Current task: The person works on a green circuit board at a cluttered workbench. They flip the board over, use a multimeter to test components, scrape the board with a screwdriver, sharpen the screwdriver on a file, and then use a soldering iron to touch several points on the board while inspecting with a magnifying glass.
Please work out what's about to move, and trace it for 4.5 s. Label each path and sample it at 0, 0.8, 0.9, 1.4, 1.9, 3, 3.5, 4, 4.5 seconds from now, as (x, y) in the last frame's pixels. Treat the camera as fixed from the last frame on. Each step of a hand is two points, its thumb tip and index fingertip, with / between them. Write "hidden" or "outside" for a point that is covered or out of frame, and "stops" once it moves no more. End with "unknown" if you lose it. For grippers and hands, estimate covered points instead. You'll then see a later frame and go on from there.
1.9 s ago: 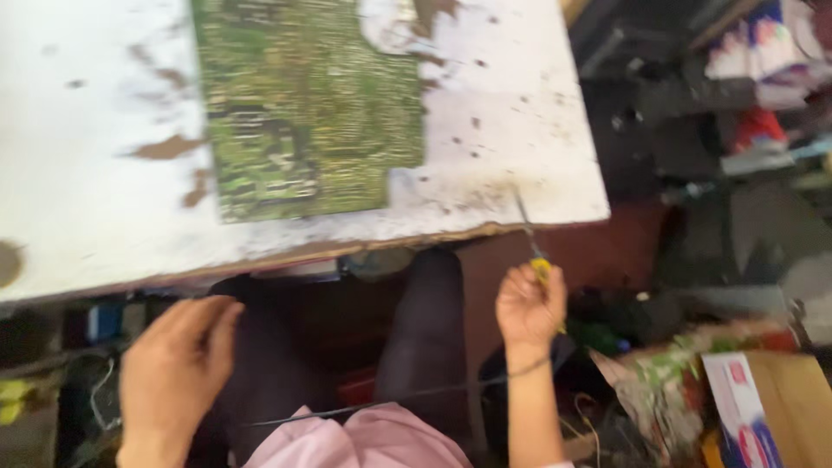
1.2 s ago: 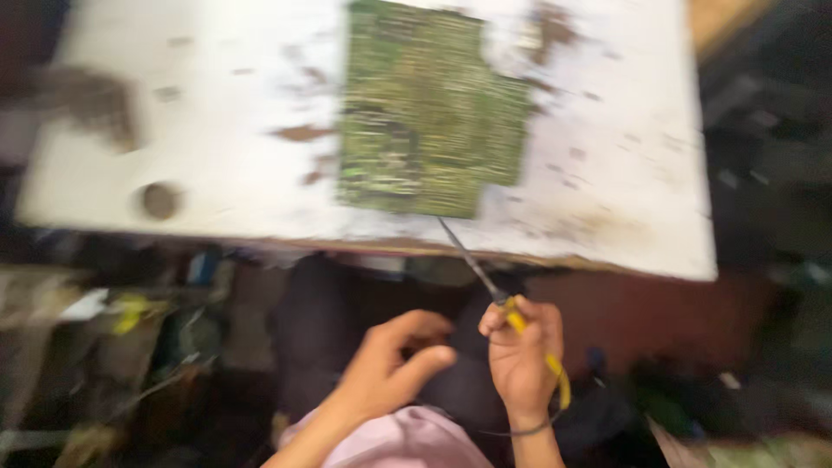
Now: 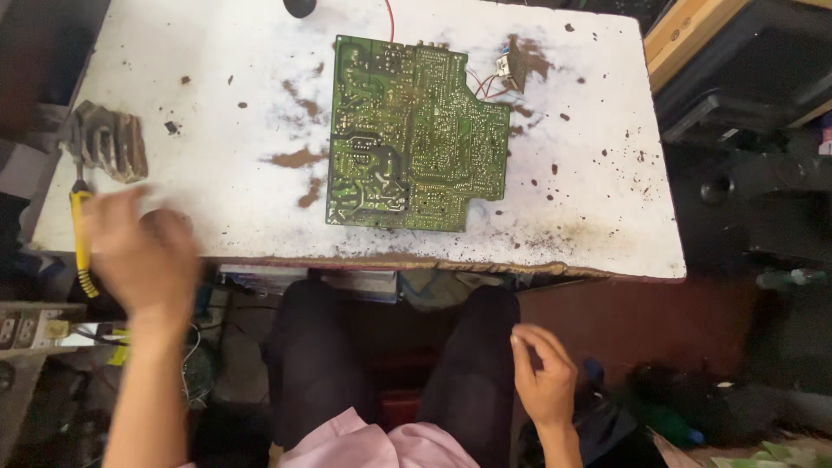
green circuit board: (413, 135) (388, 121) (385, 112) (446, 219) (439, 219) (431, 211) (428, 214) stops
left hand: (156, 211)/(148, 197) (329, 132)/(345, 77) (344, 118)/(350, 41) (471, 347)/(516, 310) (443, 332)/(443, 321) (423, 313)/(435, 297) (399, 312)/(319, 249) (412, 317)/(347, 257) (454, 306)/(489, 245)
right hand: (516, 336)/(519, 328) (444, 216)/(457, 199) (418, 222)/(423, 201) (609, 247)/(536, 222) (524, 263)/(500, 279) (520, 249)/(489, 265) (518, 249)/(485, 269) (515, 253)/(491, 272) (511, 263)/(502, 271)

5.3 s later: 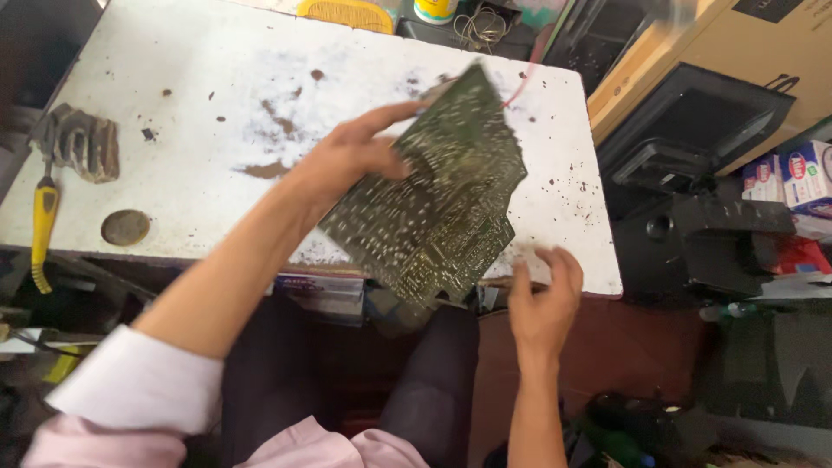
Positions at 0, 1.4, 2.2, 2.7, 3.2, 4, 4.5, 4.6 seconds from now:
green circuit board: (435, 195) hidden hidden hidden hidden (371, 151) stops
orange analog multimeter: hidden outside outside outside outside (670, 415) (557, 296) (545, 281)
right hand: (524, 260)/(540, 247) outside outside outside outside (636, 457)/(695, 449) (549, 361)/(598, 326) (564, 337)/(580, 315)

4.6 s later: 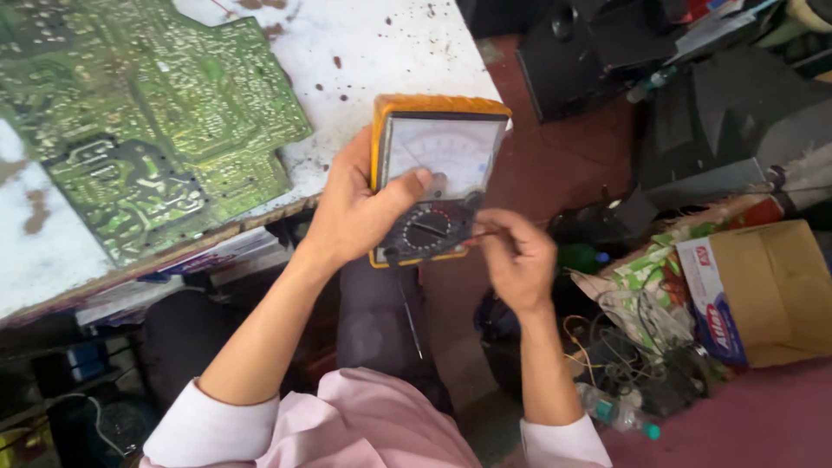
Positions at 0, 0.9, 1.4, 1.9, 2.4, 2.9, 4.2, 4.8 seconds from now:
orange analog multimeter: (434, 179) (415, 83) (392, 48) (362, 14) (310, 29) stops
wooden tool drawer: hidden hidden hidden hidden hidden (48, 290) (101, 282) (88, 281)
left hand: (420, 176)/(423, 132) (407, 79)/(387, 33) (374, 2)/(350, 20) (389, 42)/(371, 7) (159, 339)/(150, 318) (92, 309)/(103, 295) (130, 303)/(127, 284) (120, 299)/(119, 280)
right hand: (479, 232)/(488, 198) (498, 243)/(497, 227) (453, 285)/(451, 279) (424, 252)/(430, 239) (106, 253)/(92, 224) (58, 293)/(36, 264) (70, 308)/(82, 278) (65, 288)/(63, 278)

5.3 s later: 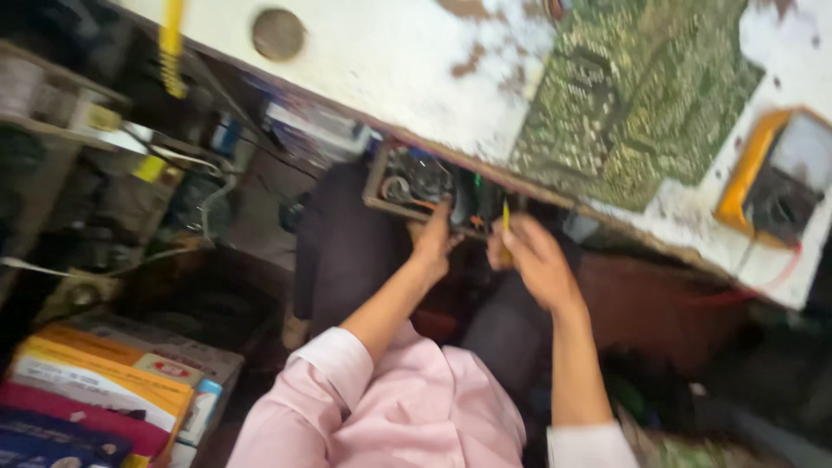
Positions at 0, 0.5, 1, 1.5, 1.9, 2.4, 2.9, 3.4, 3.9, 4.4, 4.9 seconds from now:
green circuit board: (637, 94) (637, 94) (637, 94) (637, 94) (637, 94) (637, 94) (637, 94) (637, 94) (651, 97) (639, 112) (622, 136)
small yellow screwdriver: (506, 231) (507, 265) (481, 256) (494, 185) (453, 149) (451, 136) (466, 148) (622, 225) (789, 205) (725, 223) (749, 227)
small round metal tin: (277, 34) (277, 34) (277, 34) (399, 131) (410, 131) (412, 131) (410, 134) (367, 106) (381, 94) stops
left hand: (451, 193)/(437, 195) (459, 110)/(467, 101) (336, 88)/(251, 51) (410, 144)/(373, 109) (422, 142)/(386, 113) (420, 142)/(384, 112) (423, 145)/(389, 116) (417, 127)/(377, 88) (597, 174)/(595, 141) (577, 171)/(567, 170) (563, 191)/(559, 186)
right hand: (509, 236)/(499, 232) (508, 274)/(501, 263) (475, 258)/(477, 246) (497, 192)/(495, 173) (454, 146)/(454, 133) (447, 124)/(442, 131) (474, 134)/(456, 139) (636, 236)/(630, 219) (791, 218)/(796, 196) (729, 243)/(734, 218) (754, 242)/(756, 221)

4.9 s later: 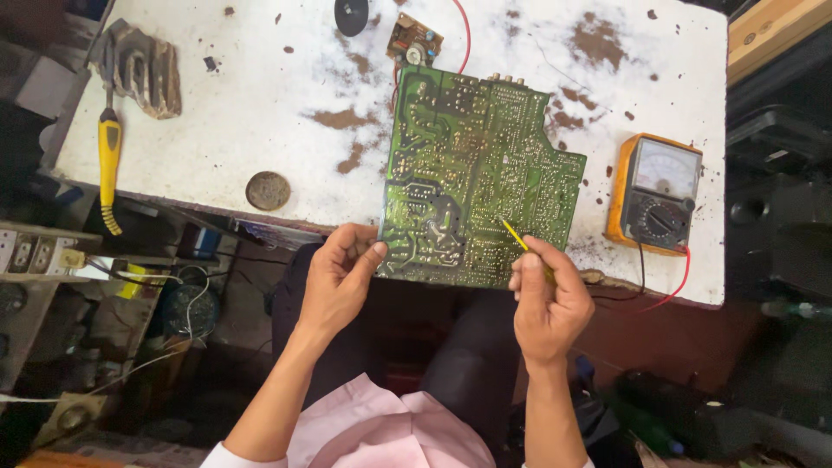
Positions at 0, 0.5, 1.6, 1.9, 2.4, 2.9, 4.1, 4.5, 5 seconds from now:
small yellow screwdriver: (525, 247) (529, 232) (504, 212) (503, 212) (501, 214) (495, 213) (507, 220) (508, 212) (504, 222)
left hand: (382, 246)/(382, 242) (382, 248)/(378, 234) (377, 158)/(401, 141) (378, 159)/(398, 143) (377, 160)/(395, 142) (374, 155)/(395, 141) (372, 161)/(393, 147) stops
right hand: (530, 259)/(530, 241) (533, 241)/(531, 224) (507, 217)/(508, 203) (505, 219)/(507, 205) (503, 220)/(504, 206) (495, 219)/(496, 204) (508, 225)/(510, 209) (511, 218)/(515, 202) (506, 227)/(511, 213)

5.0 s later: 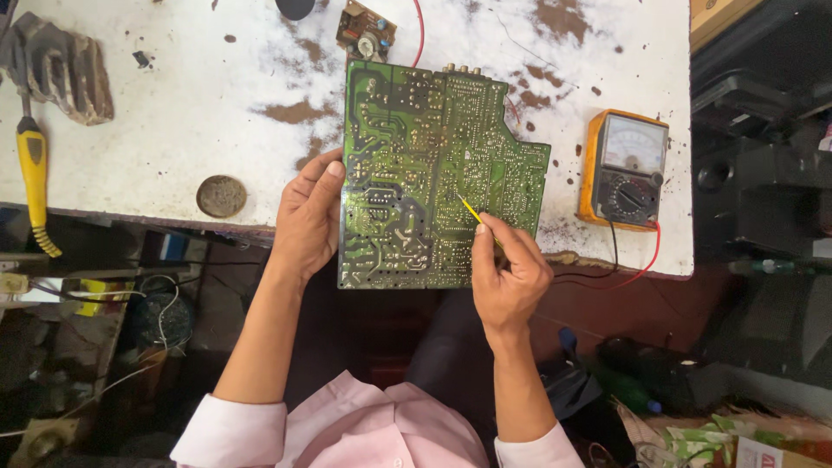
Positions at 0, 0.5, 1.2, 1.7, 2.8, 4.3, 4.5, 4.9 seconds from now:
right hand: (484, 227)/(488, 211) (481, 231)/(482, 216) (489, 229)/(489, 215) (493, 227)/(491, 216) (479, 235)/(482, 220) (482, 236)/(483, 220) (480, 238)/(480, 222) (480, 242)/(479, 227)

